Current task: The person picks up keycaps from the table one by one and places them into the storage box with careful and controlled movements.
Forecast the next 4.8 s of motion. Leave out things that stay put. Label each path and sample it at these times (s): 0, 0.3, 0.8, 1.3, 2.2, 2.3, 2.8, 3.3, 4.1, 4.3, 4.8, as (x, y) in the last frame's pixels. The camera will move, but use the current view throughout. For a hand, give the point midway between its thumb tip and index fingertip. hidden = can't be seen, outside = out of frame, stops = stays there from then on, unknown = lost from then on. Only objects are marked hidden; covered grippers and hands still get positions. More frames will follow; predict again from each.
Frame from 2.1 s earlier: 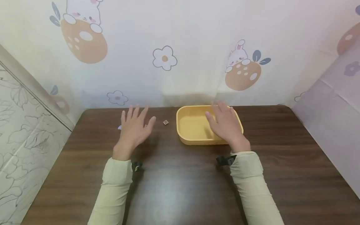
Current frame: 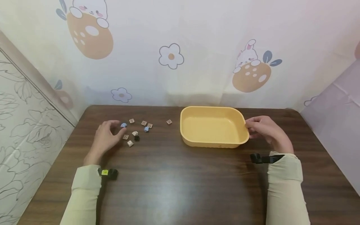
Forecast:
light blue keycap: (124, 125) (123, 125) (123, 124) (123, 125) (124, 124) (125, 123) (139, 123) (153, 122) (173, 120) (178, 120) (186, 119)
left hand: (126, 125) (128, 125) (127, 127) (127, 128) (128, 126) (129, 125) (143, 125) (157, 124) (178, 122) (182, 122) (191, 122)

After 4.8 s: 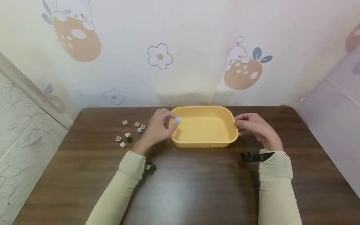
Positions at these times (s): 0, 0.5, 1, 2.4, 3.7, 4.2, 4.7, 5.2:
light blue keycap: (177, 119) (184, 120) (187, 123) (187, 130) stops
left hand: (183, 122) (188, 122) (192, 124) (174, 118) (144, 128) (144, 131) stops

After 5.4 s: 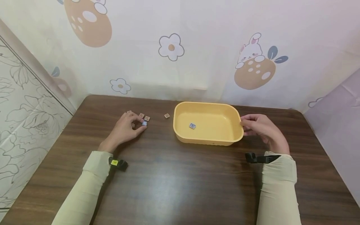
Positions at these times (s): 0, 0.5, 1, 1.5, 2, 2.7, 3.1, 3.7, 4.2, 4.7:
light blue keycap: (145, 123) (144, 123) (143, 122) (144, 120) (150, 117) (156, 114) (160, 115) (168, 115) (174, 114) (176, 114)
left hand: (149, 126) (148, 126) (147, 125) (149, 123) (154, 120) (162, 118) (165, 118) (173, 118) (179, 118) (181, 118)

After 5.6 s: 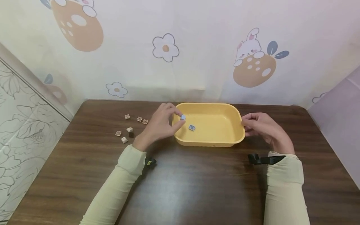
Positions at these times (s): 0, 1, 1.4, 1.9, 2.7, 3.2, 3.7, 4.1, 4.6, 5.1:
light blue keycap: (183, 117) (191, 121) (192, 123) (192, 138) stops
left hand: (188, 121) (197, 124) (197, 125) (197, 122) (181, 118) (163, 118) (142, 122) (136, 123) (134, 126) (134, 128)

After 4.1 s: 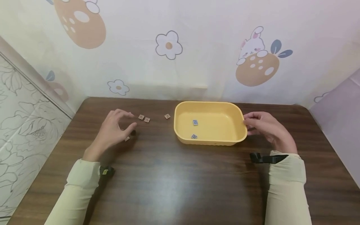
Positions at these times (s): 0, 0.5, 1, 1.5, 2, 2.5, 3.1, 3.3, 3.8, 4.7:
left hand: (138, 121) (136, 124) (136, 127) (136, 128) (136, 128) (136, 126) (137, 126) (137, 125) (136, 126) (140, 123)

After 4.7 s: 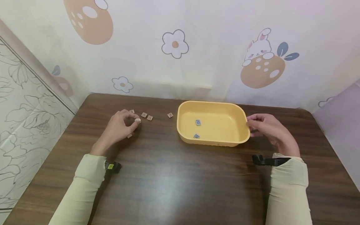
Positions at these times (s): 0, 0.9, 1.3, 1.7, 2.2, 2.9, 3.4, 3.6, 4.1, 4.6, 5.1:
cream keycap: (138, 120) (146, 116) (150, 114) (161, 112) (173, 112) (182, 112) (187, 113) (191, 114) (194, 123) stops
left hand: (143, 121) (152, 118) (157, 117) (167, 114) (180, 113) (189, 113) (193, 114) (196, 116) (197, 116) (188, 114) (170, 116)

